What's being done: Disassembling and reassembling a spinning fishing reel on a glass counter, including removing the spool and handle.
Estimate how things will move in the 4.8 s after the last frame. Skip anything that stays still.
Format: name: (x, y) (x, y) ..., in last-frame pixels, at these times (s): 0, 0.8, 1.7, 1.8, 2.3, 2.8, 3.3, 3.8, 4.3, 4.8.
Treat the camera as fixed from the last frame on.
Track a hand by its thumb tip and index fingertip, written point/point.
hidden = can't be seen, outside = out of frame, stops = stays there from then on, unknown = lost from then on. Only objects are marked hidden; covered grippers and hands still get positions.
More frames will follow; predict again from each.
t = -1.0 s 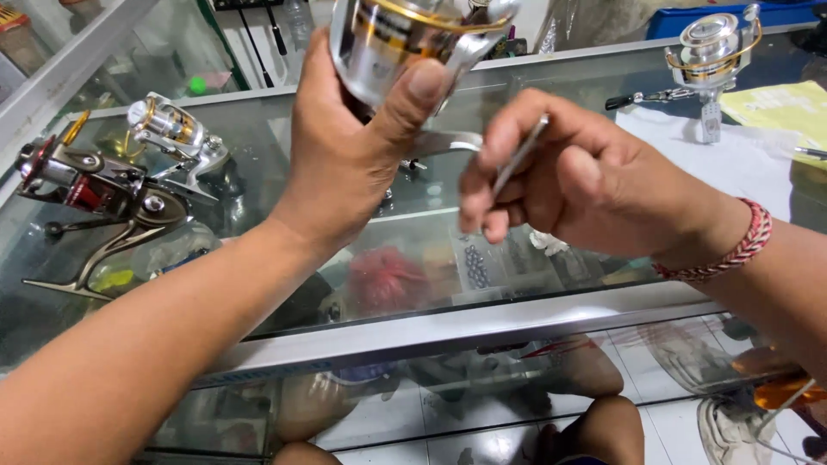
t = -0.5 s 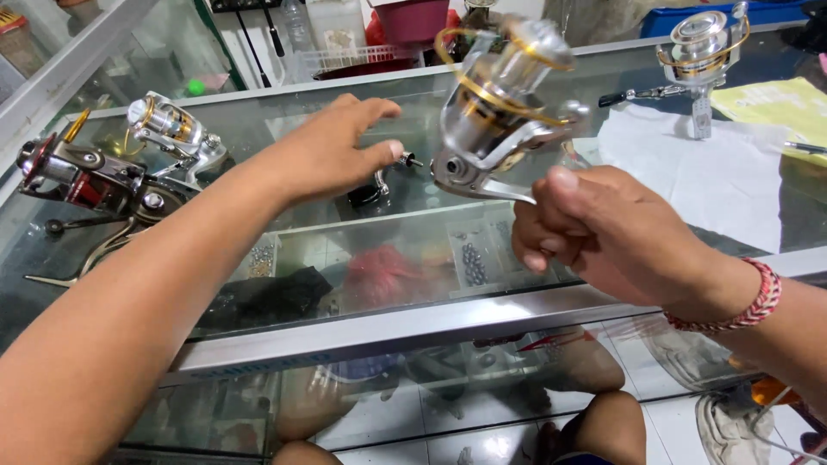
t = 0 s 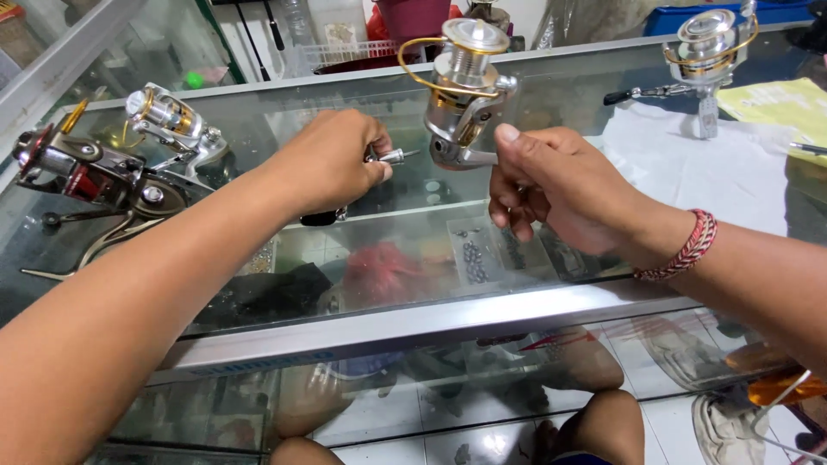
silver and gold spinning reel: (463, 99) (451, 101) (449, 98) (446, 100) (437, 103) (450, 90) (405, 117) (399, 145) (396, 143) (412, 140)
reel crank handle with black knob: (355, 185) (375, 168) (363, 213) (361, 216) (373, 216) (405, 194) (330, 242) (327, 242) (332, 233) (346, 237)
small handle screw cap: hidden hidden (493, 148) (493, 148) (493, 148) (493, 148) (479, 164) (467, 178) (457, 190) (464, 169)
left hand: (388, 173)/(383, 154) (389, 177)/(387, 158) (402, 178)/(396, 164) (397, 179)/(392, 163) (414, 186)/(423, 165) (427, 158)/(406, 72) (434, 173)/(429, 124) (420, 206)/(410, 190) (421, 203)/(420, 184) (432, 200)/(436, 175)
right hand: (501, 130)/(541, 185) (487, 145)/(522, 197) (478, 172)/(489, 226) (477, 173)/(493, 227) (468, 191)/(484, 246) (481, 175)/(485, 215) (504, 168)/(469, 164) (498, 157)/(486, 154) (453, 206)/(459, 190) (461, 185)/(465, 161)

